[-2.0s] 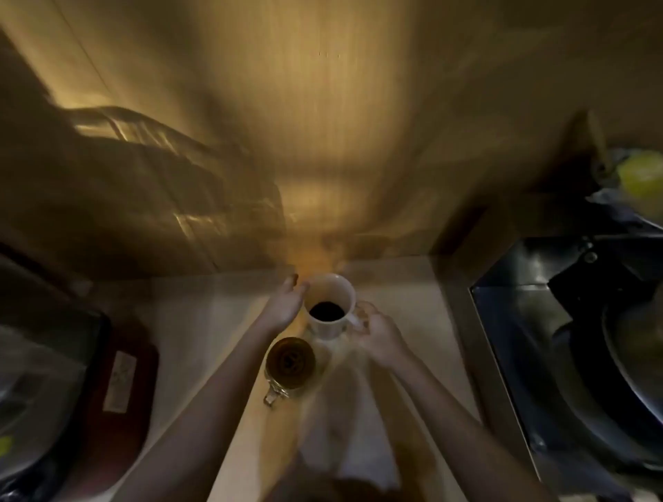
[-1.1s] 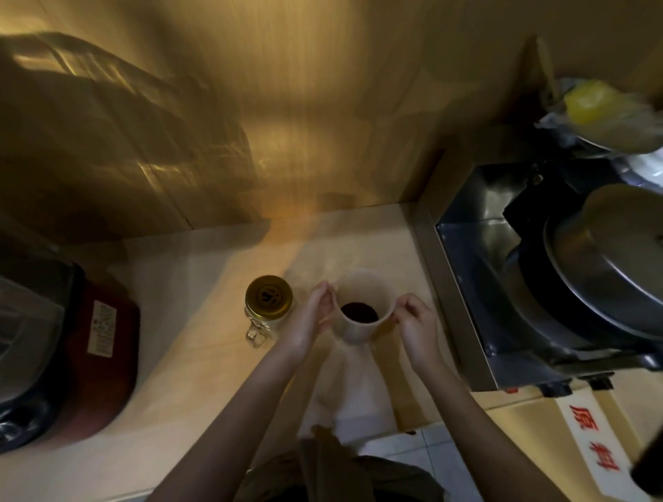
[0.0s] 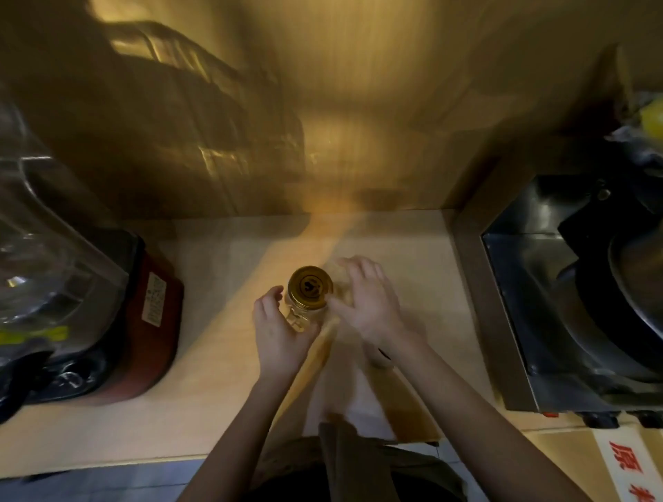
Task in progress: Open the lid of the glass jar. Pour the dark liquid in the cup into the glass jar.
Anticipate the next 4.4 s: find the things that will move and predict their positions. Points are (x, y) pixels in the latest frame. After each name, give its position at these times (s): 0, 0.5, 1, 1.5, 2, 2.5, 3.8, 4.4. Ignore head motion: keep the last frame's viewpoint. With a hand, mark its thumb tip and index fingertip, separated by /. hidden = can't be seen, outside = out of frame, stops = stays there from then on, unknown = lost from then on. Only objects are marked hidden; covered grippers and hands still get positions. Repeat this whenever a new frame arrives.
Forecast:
translucent plastic measuring cup: (379, 350) (379, 350) (379, 350) (379, 350) (379, 350) (393, 330) (390, 237) (370, 221)
glass jar with handle: (308, 302) (309, 299) (308, 300) (307, 301) (308, 296) (309, 296) (320, 294) (324, 281)
gold metal jar lid: (310, 287) (338, 261) (355, 283) (354, 287) stops
left hand: (318, 321)/(284, 290) (326, 320)/(289, 289) (326, 317)/(293, 287) (325, 324)/(292, 288) (316, 313)/(284, 294) (312, 318)/(284, 297) (293, 263)/(291, 297) (298, 243)/(299, 282)
right hand: (325, 292)/(337, 257) (317, 282)/(332, 245) (354, 302)/(352, 266) (357, 293)/(352, 263) (417, 307)/(411, 311) (413, 327)/(421, 360) (391, 186)/(420, 222) (367, 167)/(394, 201)

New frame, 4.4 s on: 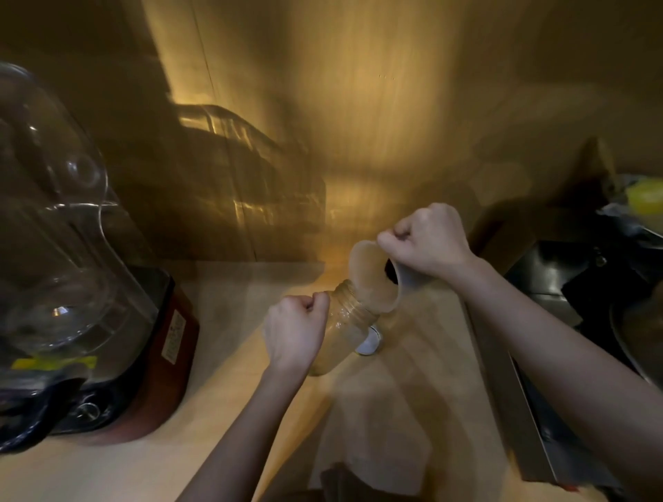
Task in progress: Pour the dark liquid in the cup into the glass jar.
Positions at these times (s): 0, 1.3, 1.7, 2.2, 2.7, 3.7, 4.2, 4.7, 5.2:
translucent plastic measuring cup: (385, 273) (389, 243) (389, 230) (390, 215) (393, 206) (386, 193) (385, 186) (387, 174) (390, 159)
glass jar with handle: (340, 327) (350, 305) (351, 299) (349, 293) (351, 291) (350, 291) (349, 288) (351, 287) (353, 277)
left hand: (318, 290)/(317, 327) (322, 272)/(318, 306) (321, 263)/(321, 300) (318, 254)/(321, 293) (318, 254)/(319, 291) (315, 257)/(317, 293) (314, 254)/(315, 285) (316, 250)/(317, 281) (314, 244)/(316, 275)
right hand: (385, 227)/(407, 257) (378, 195)/(403, 220) (373, 187)/(404, 210) (369, 177)/(400, 200) (365, 175)/(395, 199) (353, 180)/(386, 198) (348, 180)/(380, 200) (346, 176)/(382, 195) (351, 168)/(386, 186)

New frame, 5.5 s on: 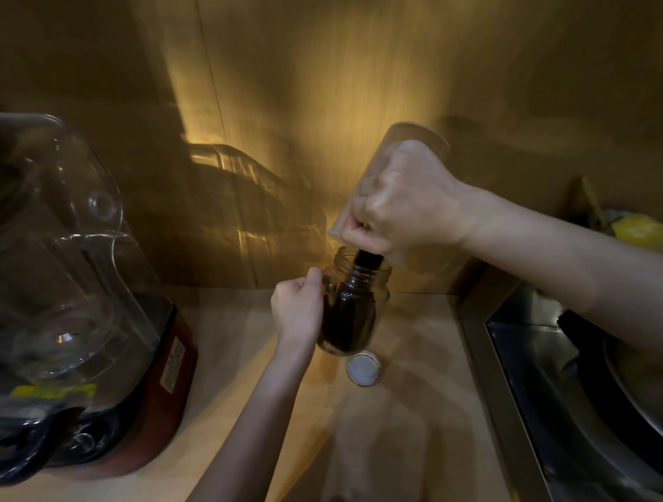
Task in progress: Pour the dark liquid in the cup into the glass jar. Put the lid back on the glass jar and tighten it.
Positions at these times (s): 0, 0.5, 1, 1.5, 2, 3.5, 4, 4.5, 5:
translucent plastic measuring cup: (388, 193) (384, 187) (375, 217) (392, 305) (352, 303) (334, 317) stops
glass jar with handle: (353, 302) (352, 300) (341, 302) (325, 338) (319, 383) (322, 376) (322, 375) (312, 379) (312, 381)
gold metal jar lid: (364, 368) (364, 368) (364, 368) (364, 368) (364, 368) (365, 369) (355, 367) (316, 370) (315, 372)
left hand: (314, 270)/(316, 300) (312, 266)/(314, 297) (304, 277)/(314, 297) (287, 327)/(295, 336) (290, 369)/(295, 387) (333, 400)/(309, 355) (334, 402)/(312, 357) stops
right hand: (348, 206)/(381, 219) (345, 202)/(381, 217) (380, 168)/(401, 197) (415, 281)/(415, 297) (374, 288)/(383, 312) (354, 386)/(369, 349) (354, 389)/(345, 328) (314, 387)/(300, 347) (296, 376)/(316, 344)

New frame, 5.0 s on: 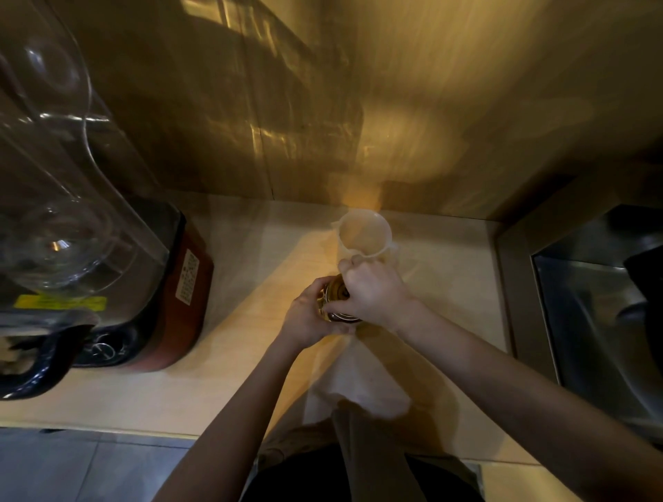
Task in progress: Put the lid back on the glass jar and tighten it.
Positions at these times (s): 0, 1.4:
right hand: (322, 300)/(343, 267) (346, 323)/(355, 264)

